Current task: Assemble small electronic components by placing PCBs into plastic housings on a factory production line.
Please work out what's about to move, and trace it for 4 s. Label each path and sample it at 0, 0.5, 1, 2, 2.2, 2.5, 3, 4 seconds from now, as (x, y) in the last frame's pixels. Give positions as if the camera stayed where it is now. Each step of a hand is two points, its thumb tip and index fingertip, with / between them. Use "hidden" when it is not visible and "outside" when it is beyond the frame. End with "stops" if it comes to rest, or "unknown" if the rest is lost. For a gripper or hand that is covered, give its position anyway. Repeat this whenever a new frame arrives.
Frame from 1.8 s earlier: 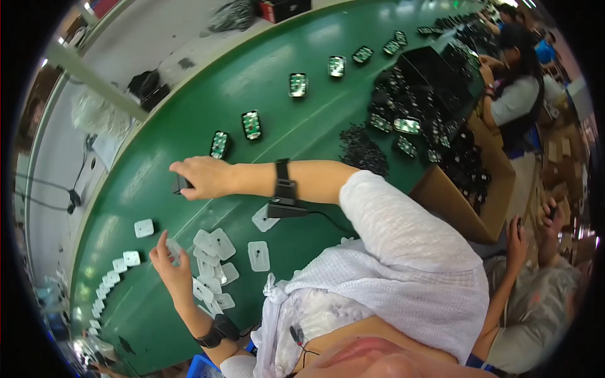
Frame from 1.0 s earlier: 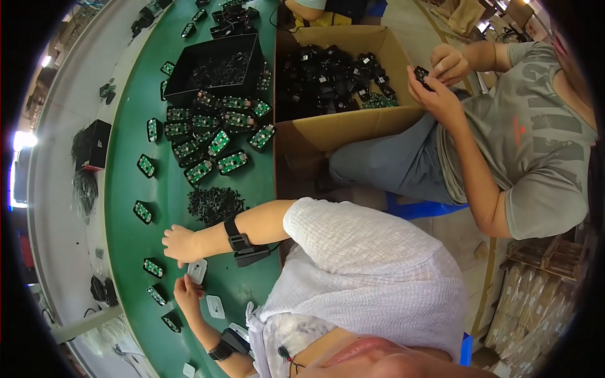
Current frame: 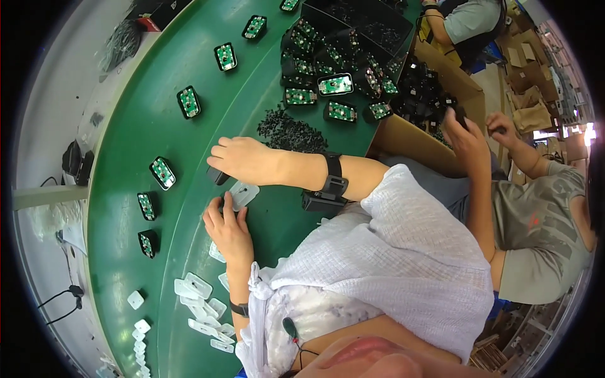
black housing with circuit board: (218, 173) (207, 177) (218, 208) (219, 202) (212, 202) (205, 221) (206, 259) (142, 285)
translucent white plastic cover: (243, 194) (233, 198) (214, 220) (216, 212) (216, 210) (210, 226) (212, 263) (136, 286)
left hand: (240, 209)/(227, 193) (246, 204)/(230, 186) (236, 212)/(220, 192) (245, 210)/(231, 187) (241, 195)/(229, 189) (237, 205)/(237, 200) (243, 222)/(226, 211) (140, 272)/(144, 278)
right hand: (229, 167)/(220, 162) (234, 161)/(220, 144) (256, 180)/(233, 171) (254, 178)/(233, 172) (236, 166)/(228, 161) (238, 191)/(224, 174) (237, 210)/(219, 197) (239, 194)/(230, 190)

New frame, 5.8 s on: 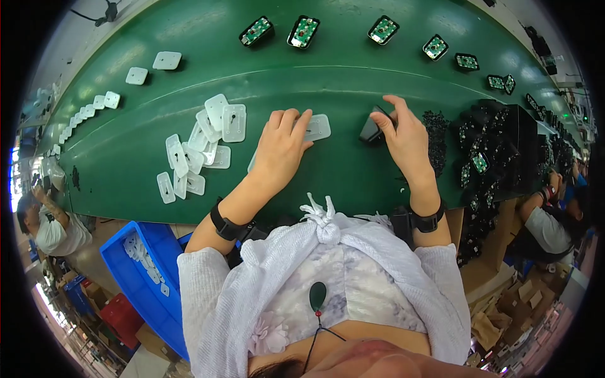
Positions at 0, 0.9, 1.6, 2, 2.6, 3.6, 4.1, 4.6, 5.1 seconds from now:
black housing with circuit board: (376, 126) (370, 121) (328, 124) (330, 122) (304, 118) (335, 106) (186, 60) (189, 59) hidden
black housing with circuit board: (256, 31) (256, 31) (256, 31) (256, 31) (256, 31) (256, 31) (256, 31) (256, 31) (245, 48)
translucent white plastic cover: (313, 128) (323, 123) (322, 113) (321, 122) hidden (354, 140) (173, 52) (169, 60) (169, 60)
left hand: (307, 147)/(308, 111) (308, 131)/(321, 110) (290, 130)/(320, 112) (289, 128)/(322, 109) (284, 133)/(308, 110) (329, 134)/(327, 92) (185, 50)/(187, 58) (193, 54)/(167, 46) (241, 64)/(240, 27)
right hand: (383, 114)/(388, 99) (373, 137)/(367, 109) (337, 137)/(330, 118) (337, 135)/(329, 116) (323, 139)/(316, 117) (352, 125)/(355, 91) (359, 116)/(353, 109) (361, 115)/(354, 114) (365, 122)/(351, 113)

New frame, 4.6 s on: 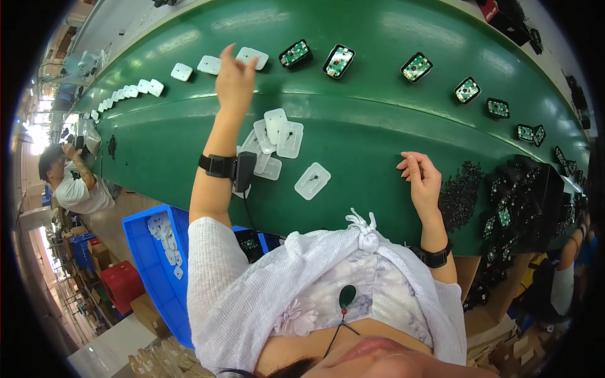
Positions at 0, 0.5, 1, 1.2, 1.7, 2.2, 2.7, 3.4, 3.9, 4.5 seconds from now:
black housing with circuit board: (295, 54) (314, 72) (401, 160) (400, 163) (368, 169) (367, 168) (368, 169) (377, 161) (268, 67) hidden
translucent white plastic cover: (312, 180) (312, 180) (317, 182) (346, 181) (352, 171) hidden hidden (370, 177) (266, 58) (250, 62)
left hand: (258, 62)/(232, 47) (307, 85)/(312, 50) (317, 199)/(314, 166) (334, 190)/(346, 168) (343, 170)/(359, 147) (341, 179)/(362, 160) (339, 182)/(360, 159) (364, 174)/(361, 145) (269, 55)/(263, 60) (290, 56)/(264, 41)
right hand: (409, 156)/(403, 153) (413, 165)/(401, 154) (405, 177)/(409, 154) (403, 175)/(406, 156) (384, 178)/(378, 161) (382, 180)/(371, 165) (386, 178)/(371, 163) (374, 169)/(376, 137) (387, 148)/(381, 138) (385, 148)/(379, 143)

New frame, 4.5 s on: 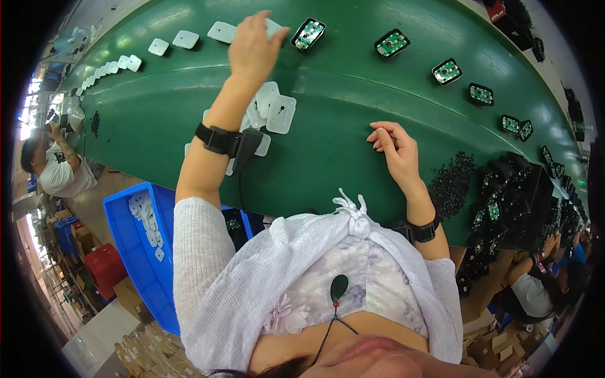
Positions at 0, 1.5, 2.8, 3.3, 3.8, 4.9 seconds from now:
black housing with circuit board: (307, 34) (373, 137) (361, 123) (323, 61) (301, 33) (301, 33)
black housing with circuit board: (391, 43) (391, 43) (391, 43) (391, 43) (391, 43) (364, 49)
translucent white plastic cover: (281, 113) (346, 142) (361, 138) (326, 57) (299, 27) (299, 27)
translucent white plastic cover: (268, 97) (268, 97) (268, 97) (268, 97) (268, 97) (262, 83)
left hand: (288, 30)/(262, 13) (334, 147)/(344, 119) (349, 148)/(349, 138) (332, 59)/(317, 47) (302, 29)/(280, 31) (264, 93)/(263, 84)
right hand: (379, 130)/(372, 125) (381, 152)/(382, 131) (363, 133)/(365, 110) (382, 121)/(386, 103) (376, 125)/(373, 121) (364, 49)/(376, 35)

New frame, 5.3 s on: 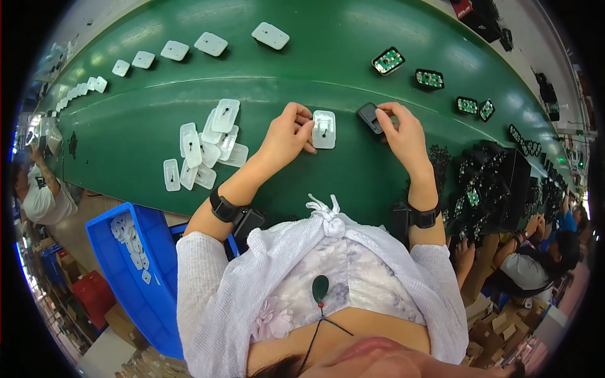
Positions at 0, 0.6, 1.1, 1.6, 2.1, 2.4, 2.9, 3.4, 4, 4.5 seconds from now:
black housing with circuit board: (372, 119) (380, 129) (348, 144) (332, 138) (327, 129) (327, 127) (325, 132) (336, 132) (342, 141) (312, 48)
translucent white plastic cover: (323, 129) (335, 146) (332, 139) hidden hidden hidden hidden (342, 130) (342, 146) (307, 42)
left hand: (311, 119)/(310, 114) (318, 146)/(337, 132) (312, 138)/(335, 119) (305, 141)/(332, 127) (303, 138)/(330, 124) (301, 143)/(330, 127) (309, 148)/(327, 125) (334, 130)/(332, 112) (339, 149)/(333, 128) (304, 40)/(301, 31)
right hand: (376, 114)/(380, 109) (378, 136)/(385, 113) (363, 155)/(362, 131) (351, 151)/(344, 128) (349, 151)/(342, 126) (348, 156)/(340, 130) (350, 150)/(338, 125) (349, 129)/(349, 106) (353, 137)/(349, 115) (355, 128)/(354, 111)

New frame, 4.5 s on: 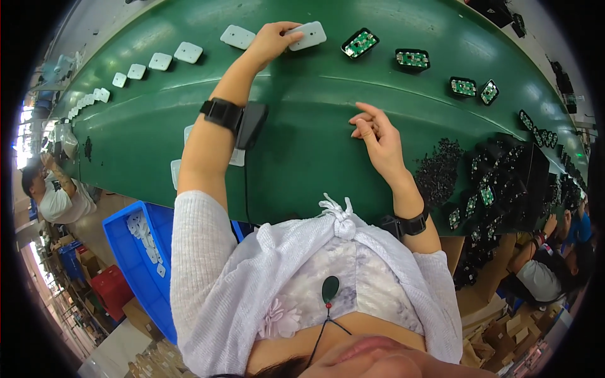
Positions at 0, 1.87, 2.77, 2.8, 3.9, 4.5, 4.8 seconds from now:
black housing with circuit board: (359, 43) (359, 43) (336, 38) (338, 35) (346, 132) (324, 136) (334, 126)
translucent white plastic cover: (305, 36) (297, 28) hidden hidden (279, 29) stops
translucent white plastic cover: hidden hidden (238, 123) (236, 122) (333, 138) stops
left hand: (302, 34)/(300, 25) (307, 15)/(281, 18) (238, 133)/(236, 108) (236, 135)/(234, 110) (321, 147)/(328, 116) (310, 149)/(330, 129) (327, 141)/(330, 116)
right hand: (358, 121)/(357, 104) (355, 130)/(349, 122) (349, 48)/(341, 28) (344, 45)/(339, 26) (366, 143)/(359, 116) (349, 149)/(336, 128) (349, 135)/(344, 109)

